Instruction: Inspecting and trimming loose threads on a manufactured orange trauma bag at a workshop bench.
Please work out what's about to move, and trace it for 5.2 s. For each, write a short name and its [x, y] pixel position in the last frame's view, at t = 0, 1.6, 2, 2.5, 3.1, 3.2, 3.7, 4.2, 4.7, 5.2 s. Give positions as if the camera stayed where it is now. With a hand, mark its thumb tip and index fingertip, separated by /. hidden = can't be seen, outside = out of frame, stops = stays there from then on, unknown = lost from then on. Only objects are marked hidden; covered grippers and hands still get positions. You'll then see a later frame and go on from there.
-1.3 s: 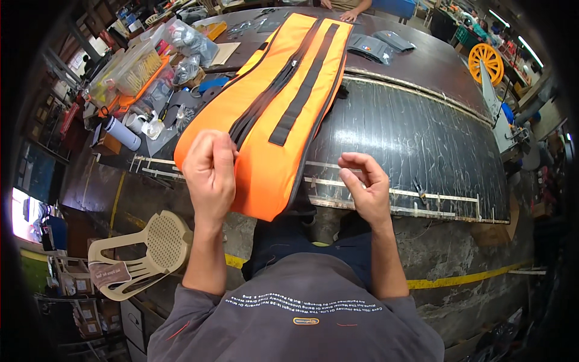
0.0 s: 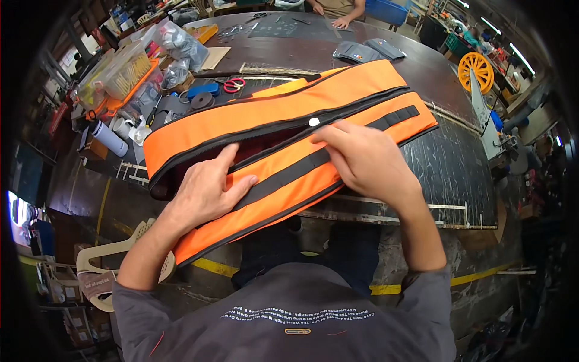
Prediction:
orange trauma bag: [285, 149] [326, 131] [323, 130] [332, 137] [332, 137] [330, 134] [327, 129] [327, 129] [312, 140] [309, 138]
small metal thread snips: [413, 203] [413, 203] [413, 203] [413, 203] [413, 203] [413, 203] [413, 203] [413, 203] [413, 203] [432, 205]
left hand: [251, 181]/[235, 150] [384, 110]/[358, 111] [379, 122]/[350, 120] [393, 134]/[376, 129] [392, 148]/[369, 142] [397, 151]/[371, 145] [405, 140]/[404, 128] [399, 154]/[435, 136] [333, 266]/[361, 239] [274, 222]/[283, 200]
right hand: [330, 149]/[326, 144] [402, 148]/[389, 137] [405, 161]/[398, 153] [403, 166]/[401, 161] [399, 175]/[398, 169] [400, 176]/[400, 171] [387, 190]/[383, 183] [358, 190]/[350, 177] [402, 129]/[402, 122] [425, 202]/[430, 197]

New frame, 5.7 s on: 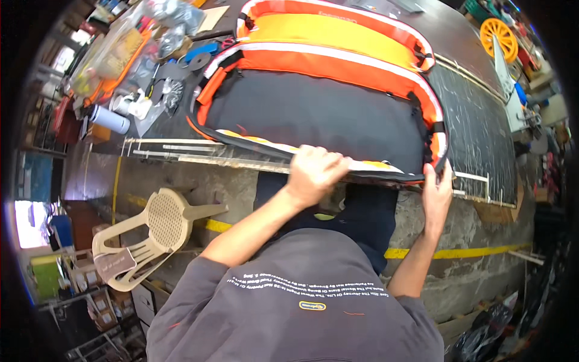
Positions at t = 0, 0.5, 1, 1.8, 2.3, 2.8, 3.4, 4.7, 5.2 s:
orange trauma bag: [321, 95] [317, 96] [331, 99] [342, 99] [350, 102] [342, 109] [334, 111] [326, 112] [324, 112]
small metal thread snips: [452, 179] hidden hidden [452, 177] [455, 192] [405, 202] [323, 215] [313, 219] [292, 190]
left hand: [339, 171]/[343, 163] [239, 163]/[241, 142] [261, 166]/[264, 152] [297, 155]/[295, 152] [261, 148]/[251, 151] [289, 197]/[283, 188] [275, 179]/[280, 166] [268, 201]/[266, 200] [265, 202]/[266, 202]
right hand: [427, 166]/[437, 159] [420, 176]/[421, 190] [408, 155]/[399, 162] [446, 169]/[454, 169] [459, 178]/[451, 185] [449, 177]/[460, 175] [312, 213]/[316, 197] [311, 203]/[317, 201] [296, 194]/[306, 184]

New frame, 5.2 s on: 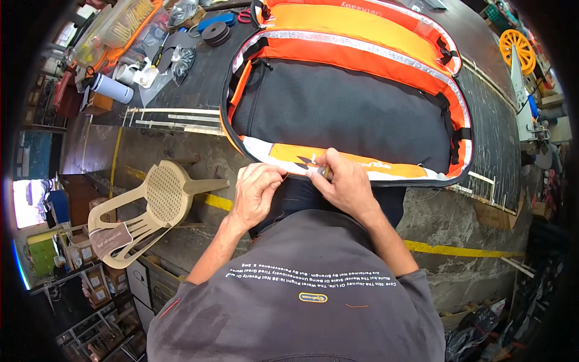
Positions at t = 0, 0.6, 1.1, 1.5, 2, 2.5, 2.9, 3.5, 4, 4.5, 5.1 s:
orange trauma bag: [348, 91] [348, 94] [348, 95] [349, 95] [346, 89] [343, 83] [347, 79] [338, 74] stops
small metal thread snips: [315, 167] [315, 184] [315, 184] [315, 186] [316, 176] [312, 169] [245, 99] [239, 100] [247, 87] [239, 108] [238, 110]
left hand: [278, 178]/[278, 178] [283, 158]/[285, 152] [285, 157]/[287, 151] [286, 157]/[287, 153] [184, 126]/[183, 126] [220, 116]/[217, 114] [222, 117]/[225, 112] [226, 116]/[228, 114] [224, 111]/[219, 112] [221, 115]/[223, 113] [222, 115]/[224, 113]
right hand: [311, 172]/[322, 163] [305, 183]/[317, 183] [305, 182]/[316, 183] [303, 184]/[315, 184] [311, 182]/[318, 175] [305, 177]/[316, 163] [242, 111]/[245, 101] [230, 107]/[231, 107] [244, 88]/[243, 90] [241, 113]/[243, 107] [241, 114]/[246, 111]

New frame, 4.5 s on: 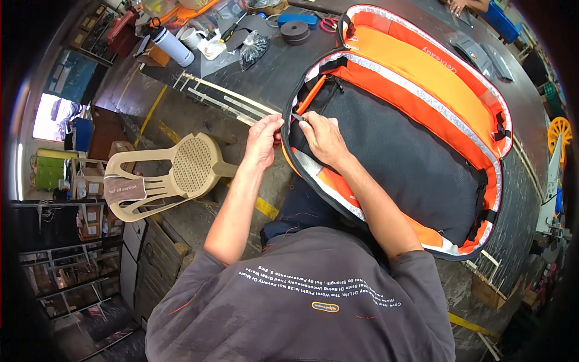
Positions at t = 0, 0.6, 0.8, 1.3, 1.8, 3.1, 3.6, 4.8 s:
orange trauma bag: [401, 127] [401, 125] [402, 126] [401, 125] [401, 126] [410, 134] [413, 140] [421, 154]
small metal thread snips: [300, 119] [299, 120] [301, 120] [298, 120] [296, 118] [374, 197] hidden [354, 120]
left hand: [280, 119]/[282, 117] [281, 119]/[283, 117] [281, 120]/[284, 116] [282, 118]/[285, 117] [281, 118]/[285, 117] [321, 97]/[307, 80] [324, 109]/[316, 107] [338, 120]/[340, 115]
right hand: [301, 124]/[304, 119] [300, 126]/[305, 124] [301, 124]/[307, 124] [298, 124]/[304, 122] [298, 123]/[304, 124] [359, 197]/[370, 197] [471, 251]/[465, 267] [352, 122]/[350, 124]

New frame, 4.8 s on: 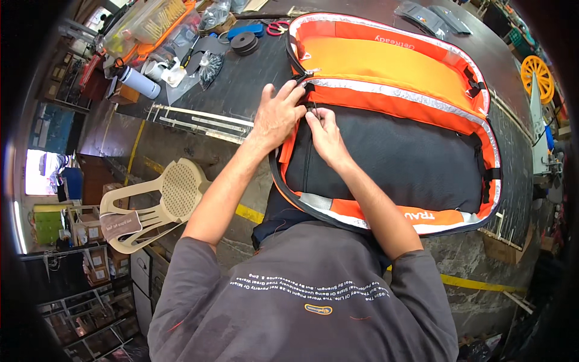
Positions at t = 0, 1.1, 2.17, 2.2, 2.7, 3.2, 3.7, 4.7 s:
small metal thread snips: [315, 110] hidden [304, 138] [305, 138] [313, 136] [306, 143] [304, 143] [300, 142]
left hand: [297, 113]/[298, 108] [299, 108]/[300, 104] [280, 163]/[278, 155] [278, 166]/[275, 158] [275, 154]/[279, 149] [270, 151]/[279, 137] [271, 159]/[276, 149] [273, 169]/[272, 156]
right hand: [312, 112]/[313, 115] [297, 121]/[298, 133] [294, 145]/[297, 154] [296, 142]/[299, 153] [300, 143]/[302, 150] [288, 148]/[289, 148] [288, 135]/[291, 146] [292, 156]/[296, 133]

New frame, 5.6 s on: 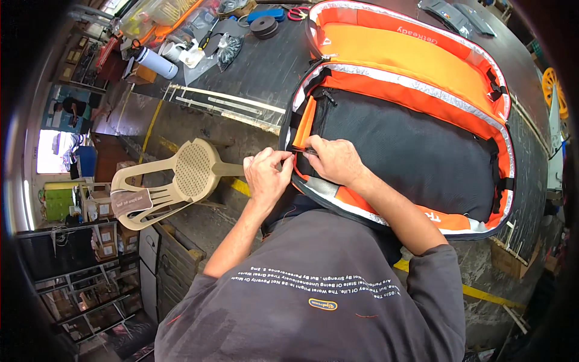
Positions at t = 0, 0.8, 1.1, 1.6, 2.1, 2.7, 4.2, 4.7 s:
small metal thread snips: [306, 151] [306, 148] [305, 146] [303, 143] [305, 142] [301, 143] [335, 151] [359, 168]
left hand: [290, 157]/[287, 157] [292, 157]/[288, 157] [292, 158]/[290, 157] [292, 156]/[292, 152] [282, 152]/[284, 151] [291, 161]/[287, 157] [303, 143]/[295, 125] [302, 123]/[303, 122]
right hand: [309, 157]/[311, 146] [310, 152]/[311, 144] [309, 148]/[311, 145] [308, 147]/[310, 140] [307, 148]/[310, 140] [307, 149]/[308, 141] [331, 161]/[341, 155] [355, 171]/[362, 160]

